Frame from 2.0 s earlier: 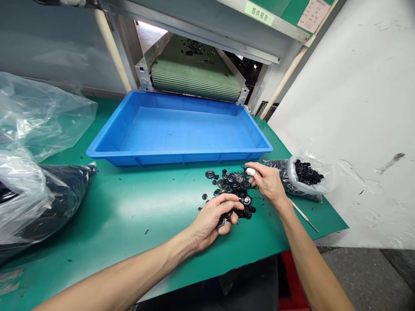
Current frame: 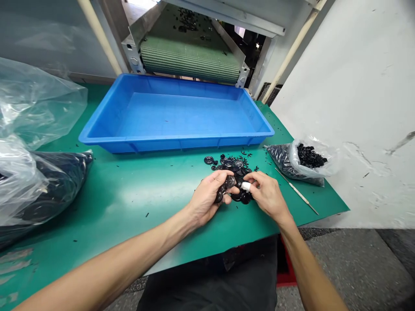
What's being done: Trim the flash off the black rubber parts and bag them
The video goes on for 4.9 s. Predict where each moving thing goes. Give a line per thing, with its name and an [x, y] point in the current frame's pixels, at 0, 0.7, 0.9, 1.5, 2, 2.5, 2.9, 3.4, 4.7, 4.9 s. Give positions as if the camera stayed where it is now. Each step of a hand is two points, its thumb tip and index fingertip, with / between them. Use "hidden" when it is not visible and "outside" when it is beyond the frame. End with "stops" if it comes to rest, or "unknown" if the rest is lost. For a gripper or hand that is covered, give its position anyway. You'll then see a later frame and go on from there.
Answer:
bunch of black rubber discs: [224, 187] [229, 194] [226, 194] [226, 197] [219, 198] [226, 201] [217, 192] [190, 188] [204, 176] [190, 171]
left hand: [229, 172]/[233, 174] [241, 190]/[239, 188] [239, 190]/[236, 194] [238, 190]/[235, 200] [224, 175]/[229, 183] [237, 185]/[232, 191] [231, 184]/[224, 186] [197, 174]/[203, 170] [210, 169]/[211, 166] [194, 157]/[197, 154]
right hand: [252, 185]/[245, 180] [247, 201]/[239, 190] [248, 199]/[240, 188] [246, 196]/[236, 180] [255, 175]/[245, 171] [242, 193]/[235, 191] [237, 186]/[225, 181] [222, 165]/[212, 163] [231, 175]/[219, 168] [222, 188]/[214, 188]

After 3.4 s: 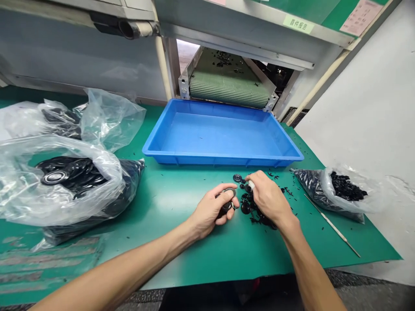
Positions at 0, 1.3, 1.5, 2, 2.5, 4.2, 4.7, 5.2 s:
bunch of black rubber discs: [226, 204] [239, 195] [226, 188] [230, 200] [237, 210] [78, 179] hidden hidden
left hand: [235, 192]/[237, 188] [247, 188]/[245, 185] [231, 175]/[232, 172] [241, 183]/[241, 180] [255, 196]/[250, 208] [93, 164]/[85, 175] [30, 230]/[57, 206] [143, 235]/[158, 222]
right hand: [253, 184]/[243, 182] [262, 196]/[250, 187] [253, 207]/[244, 207] [264, 196]/[259, 197] [257, 203]/[251, 194] unknown

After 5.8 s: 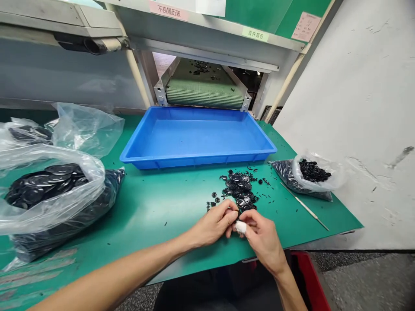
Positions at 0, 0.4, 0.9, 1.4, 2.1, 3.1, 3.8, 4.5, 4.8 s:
bunch of black rubber discs: [234, 222] [236, 222] [232, 212] [234, 211] [230, 207] [226, 208] [225, 212] [218, 210] [224, 210]
left hand: [237, 210]/[238, 216] [237, 214]/[237, 223] [231, 206]/[238, 209] [236, 206]/[236, 211] [229, 201]/[233, 201] [235, 204]/[231, 212] [229, 201]/[233, 203] [229, 200]/[227, 200] [235, 203]/[235, 206]
right hand: [241, 223]/[239, 222] [245, 218]/[235, 214] [250, 210]/[246, 207] [244, 219]/[243, 209] [251, 210]/[245, 199] [240, 219]/[233, 217] [242, 206]/[239, 196] [247, 210]/[240, 207] [241, 215]/[237, 209]

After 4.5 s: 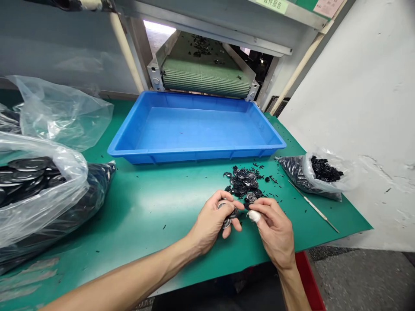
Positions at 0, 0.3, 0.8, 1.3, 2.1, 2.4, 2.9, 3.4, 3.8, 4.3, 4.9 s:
bunch of black rubber discs: [225, 213] [232, 213] [237, 213] [227, 210] [236, 212] [243, 208] [233, 207] [231, 205] [238, 211] [243, 210] [230, 209]
left hand: [238, 202]/[235, 202] [245, 206]/[243, 209] [244, 208]/[246, 207] [239, 201]/[237, 201] [243, 201]/[240, 218] [246, 199]/[245, 216] [242, 191]/[238, 202] [243, 191]/[242, 194] [249, 204]/[245, 213] [247, 198]/[245, 210] [242, 196]/[238, 200]
right hand: [257, 212]/[249, 209] [251, 219]/[246, 212] [257, 208]/[246, 204] [264, 197]/[255, 195] [251, 210]/[241, 206] [255, 203]/[244, 202] [261, 190]/[256, 187] [262, 192]/[253, 189] [257, 212]/[246, 206] [257, 192]/[249, 192] [257, 177]/[250, 169]

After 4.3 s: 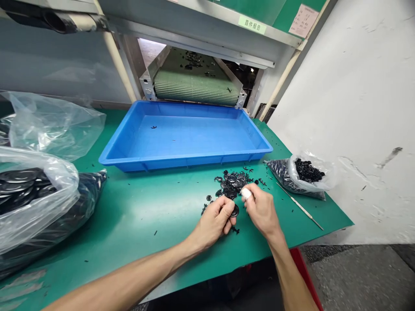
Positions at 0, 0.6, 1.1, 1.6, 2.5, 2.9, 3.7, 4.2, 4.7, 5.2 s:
bunch of black rubber discs: [231, 213] [218, 211] [229, 212] [228, 207] [224, 204] [231, 212] [219, 207] [225, 209] [228, 210] [231, 214]
left hand: [234, 200]/[233, 212] [229, 199]/[227, 203] [236, 205]/[237, 214] [231, 197]/[233, 206] [233, 197]/[235, 199] [238, 207]/[240, 216] [223, 190]/[229, 194] [235, 197]/[237, 200] [239, 206]/[241, 209] [241, 208]/[244, 215]
right hand: [245, 194]/[238, 195] [245, 180]/[238, 173] [243, 212]/[237, 208] [249, 188]/[239, 182] [238, 195]/[235, 189] [249, 216]/[233, 207] [245, 186]/[235, 186] [246, 197]/[242, 189] [248, 213]/[238, 206] [250, 214]/[234, 205]

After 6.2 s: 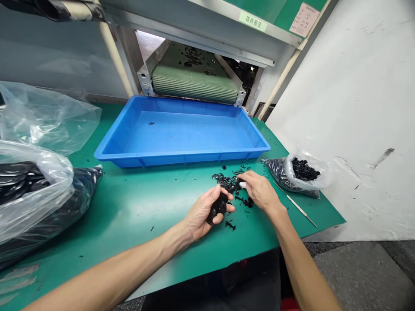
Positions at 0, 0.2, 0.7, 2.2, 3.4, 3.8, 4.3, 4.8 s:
bunch of black rubber discs: [218, 206] [219, 206] [225, 213] [224, 209] [228, 222] [229, 226] [221, 219] [228, 218]
left hand: [221, 186]/[227, 194] [228, 192]/[230, 192] [238, 204]/[238, 212] [236, 200]/[236, 204] [237, 209]/[241, 209] [240, 217]/[241, 219] [231, 202]/[234, 210] [239, 204]/[237, 211]
right hand: [248, 181]/[236, 178] [251, 183]/[245, 177] [243, 209]/[232, 207] [241, 201]/[238, 195] [229, 177]/[219, 178] [229, 181]/[217, 184] [234, 178]/[229, 180] [243, 205]/[234, 194]

